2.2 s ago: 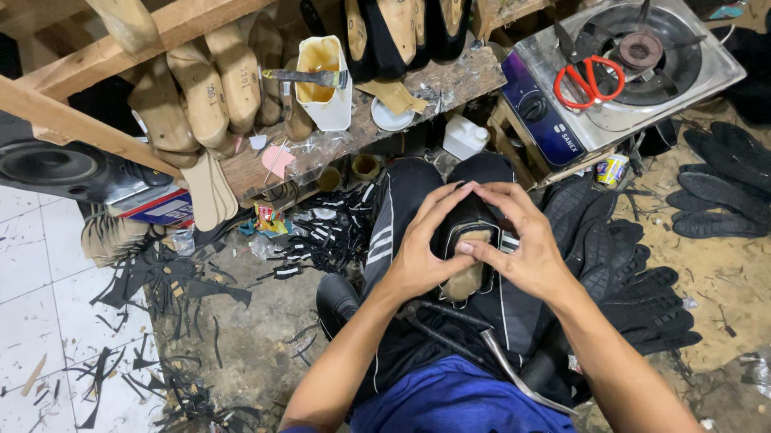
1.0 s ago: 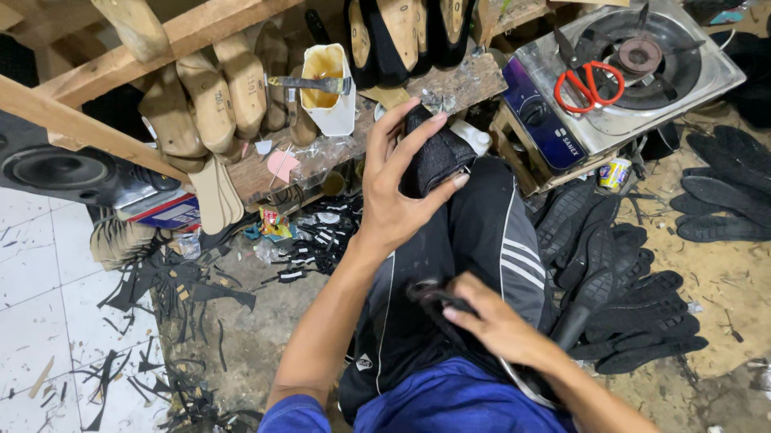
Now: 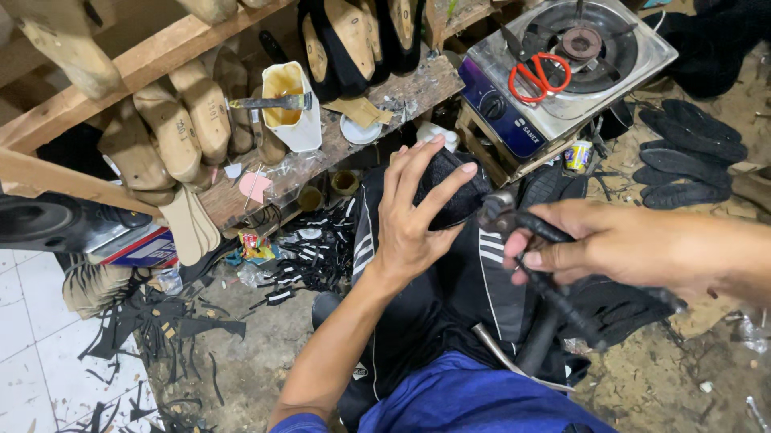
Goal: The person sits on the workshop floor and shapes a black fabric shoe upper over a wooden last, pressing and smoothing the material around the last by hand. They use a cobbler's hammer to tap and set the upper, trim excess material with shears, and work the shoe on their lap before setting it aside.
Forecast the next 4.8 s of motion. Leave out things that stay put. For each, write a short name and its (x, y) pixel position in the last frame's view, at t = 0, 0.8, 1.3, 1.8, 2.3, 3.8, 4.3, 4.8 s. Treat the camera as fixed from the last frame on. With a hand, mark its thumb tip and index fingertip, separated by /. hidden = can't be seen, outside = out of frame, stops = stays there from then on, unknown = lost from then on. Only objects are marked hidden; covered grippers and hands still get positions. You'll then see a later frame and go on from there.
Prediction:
wooden last with black shoe upper: (449, 192) (390, 131) (398, 134) (385, 144) (424, 183) (404, 204) (435, 189) (444, 181)
black-handled metal pincers: (536, 247) (429, 178) (432, 169) (447, 343) (447, 343) (447, 343) (435, 351) (482, 259)
left hand: (467, 216)/(469, 164) (396, 156)/(391, 100) (403, 155)/(395, 104) (382, 155)/(373, 107) (430, 208)/(402, 158) (412, 225)/(401, 182) (405, 221)/(385, 197) (433, 204)/(426, 168)
right hand: (518, 252)/(505, 249) (427, 197)/(425, 190) (415, 178)/(423, 151) (431, 308)/(419, 292) (437, 211)/(444, 158) (450, 224)/(448, 185) (440, 373)/(440, 341) (462, 269)/(469, 265)

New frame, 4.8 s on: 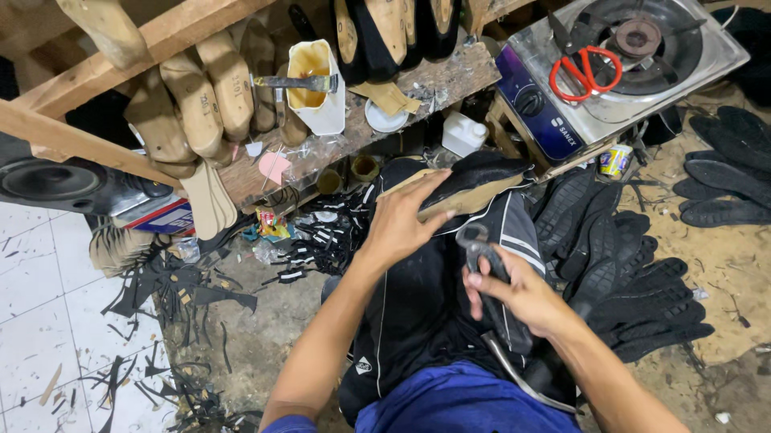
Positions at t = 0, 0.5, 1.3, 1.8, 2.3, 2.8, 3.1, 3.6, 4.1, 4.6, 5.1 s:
wooden last with black shoe upper: (460, 189) (455, 190) (434, 205) (439, 206) (438, 192) (456, 204) (440, 199) (416, 225) (462, 175) (500, 162) (488, 165)
black-handled metal pincers: (492, 277) (485, 222) (440, 257) (441, 252) (449, 330) (454, 367) (454, 367) (454, 367) (451, 318) (583, 127) (539, 140)
left hand: (446, 212)/(443, 173) (440, 211)/(444, 175) (408, 249)/(412, 216) (408, 246)/(412, 204) (468, 209)/(462, 162) (394, 166)/(420, 130) (384, 186)/(411, 165) (347, 173)/(397, 152) (475, 145)/(472, 104) (501, 142)/(508, 108) (504, 161)/(506, 124)
right hand: (470, 281)/(477, 278) (470, 232)/(481, 234) (438, 274)/(444, 259) (442, 262)/(455, 251) (445, 358)/(445, 342) (481, 295)/(477, 248) (441, 315)/(463, 258) (460, 323)/(456, 283) (442, 319)/(441, 319) (530, 146)/(555, 134) (524, 153)/(540, 140)

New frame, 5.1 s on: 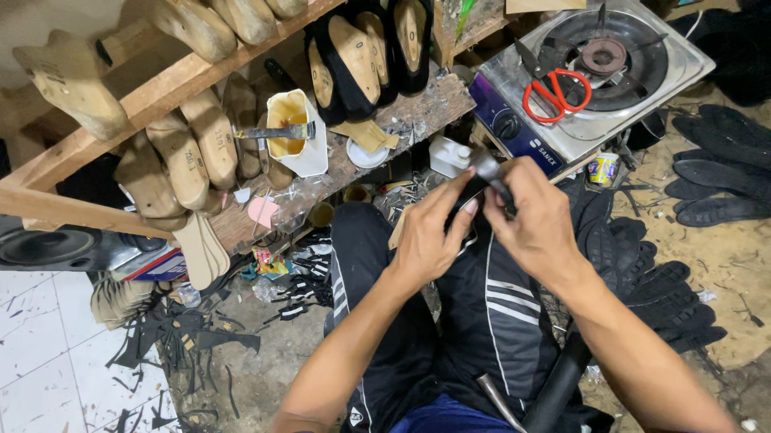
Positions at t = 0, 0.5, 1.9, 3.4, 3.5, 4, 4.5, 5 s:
wooden last with black shoe upper: (458, 210) (458, 222) (454, 223) (448, 241) (451, 238) (451, 242) (451, 246) (453, 248)
black-handled metal pincers: (500, 189) (522, 236) (497, 230) (490, 219) (493, 218) (501, 215) (511, 214) (511, 217)
left hand: (473, 206)/(471, 171) (472, 216)/(475, 178) (467, 226)/(473, 175) (461, 202)/(463, 181) (464, 204)/(464, 182) (465, 207)/(468, 184) (467, 205)/(474, 187) (472, 198)/(475, 188)
right hand: (491, 196)/(504, 184) (525, 249)/(510, 247) (522, 255)/(513, 237) (515, 237)/(514, 226) (526, 238)/(522, 224) (512, 233)/(525, 221) (506, 235)/(522, 230) (500, 230)/(502, 235)

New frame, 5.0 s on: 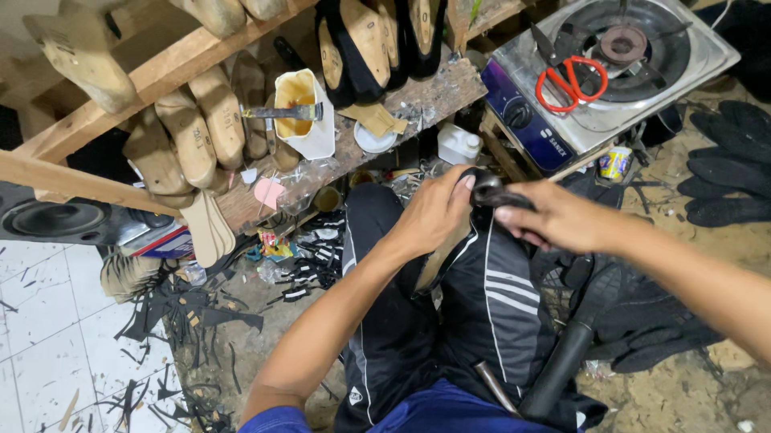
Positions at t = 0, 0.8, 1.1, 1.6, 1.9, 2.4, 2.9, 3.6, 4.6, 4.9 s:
wooden last with black shoe upper: (451, 231) (430, 260) (434, 258) (440, 253) (437, 261) (436, 272) (439, 273) (435, 278) (402, 240) (404, 255)
black-handled metal pincers: (511, 202) (446, 368) (446, 368) (446, 368) (446, 368) (446, 368) (446, 368) (446, 368) (463, 300) (455, 228)
cobbler's hammer with curved metal head: (557, 373) (538, 391) (556, 394) (491, 234) (501, 222) (447, 222) (447, 270) (470, 291) outside outside
left hand: (472, 181)/(476, 172) (423, 193)/(441, 177) (442, 216)/(449, 186) (448, 211)/(452, 191) (443, 216)/(447, 192) (444, 219)/(447, 194) (392, 186)/(455, 194) (410, 198)/(449, 200) (395, 225)/(358, 182) (407, 246)/(371, 202)
right hand: (499, 215)/(501, 220) (560, 381)/(524, 354) (599, 398)/(558, 362) (464, 238)/(472, 231) (475, 220)/(487, 202) (458, 242)/(469, 223) (461, 274)/(465, 260) (488, 303)/(488, 287) (462, 308)/(452, 295) (417, 259)/(441, 234)

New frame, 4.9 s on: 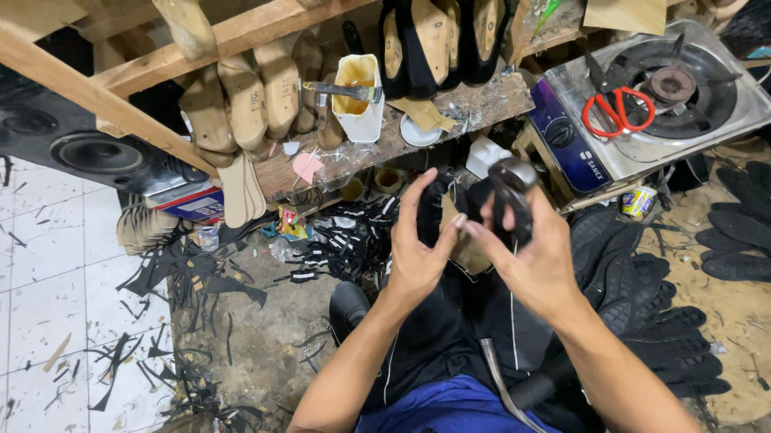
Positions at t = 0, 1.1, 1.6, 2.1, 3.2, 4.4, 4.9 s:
wooden last with black shoe upper: (454, 226) (459, 201) (453, 195) (463, 199) (446, 195) (448, 204) (451, 204)
black-handled metal pincers: (512, 204) (526, 171) (503, 230) (504, 203) (481, 202) (460, 234) (456, 237)
left hand: (456, 221)/(430, 172) (467, 205)/(456, 160) (441, 182)/(454, 144) (447, 181)/(471, 151) (432, 177)/(444, 118) (439, 192)/(448, 133) (433, 197)/(441, 143)
right hand: (468, 230)/(496, 209) (478, 188)/(500, 172) (506, 256)/(498, 252) (511, 240)/(516, 210) (481, 228)/(496, 215) (451, 250)/(459, 224) (445, 251)/(447, 230)

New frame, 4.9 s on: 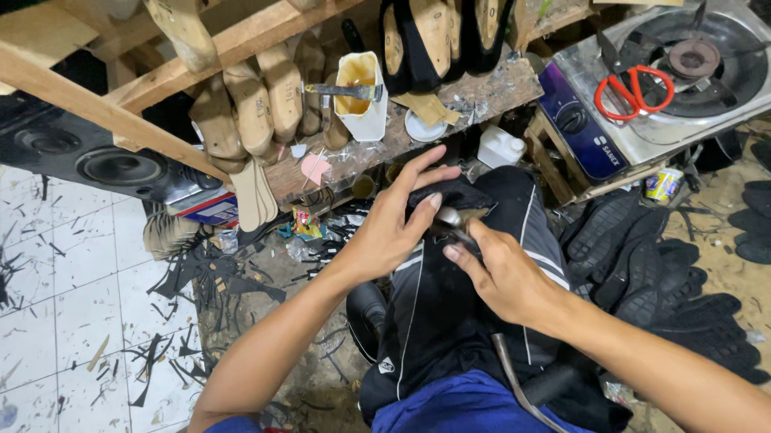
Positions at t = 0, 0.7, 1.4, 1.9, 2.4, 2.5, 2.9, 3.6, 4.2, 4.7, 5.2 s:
wooden last with black shoe upper: (453, 204) (449, 202) (468, 240) (470, 241) (465, 250) (468, 253) (467, 257) (466, 260) (469, 265) (456, 252) (439, 179)
black-handled metal pincers: (464, 235) (442, 303) (466, 361) stops
cobbler's hammer with curved metal head: (548, 382) (548, 382) (564, 369) (648, 282) (488, 191) (504, 185) (533, 218) (535, 228) (521, 210) (589, 192) (562, 173)
left hand: (435, 199)/(441, 146) (437, 198)/(429, 155) (488, 183)/(491, 179) (460, 147)/(494, 185) (460, 152)/(490, 196) (456, 156)/(483, 181) (459, 154)/(489, 193) (460, 159)/(491, 195) (466, 159)/(496, 194) (466, 230)/(468, 194) (458, 182)/(451, 134)
right hand: (450, 250)/(452, 229) (442, 329)/(453, 315) (592, 372)/(571, 363) (658, 299)/(626, 271) (507, 230)/(513, 220) (516, 224)/(524, 227) (525, 246)/(533, 224) (523, 241)/(525, 233) (508, 223)/(516, 215) (589, 225)/(575, 223) (578, 205)/(559, 212)

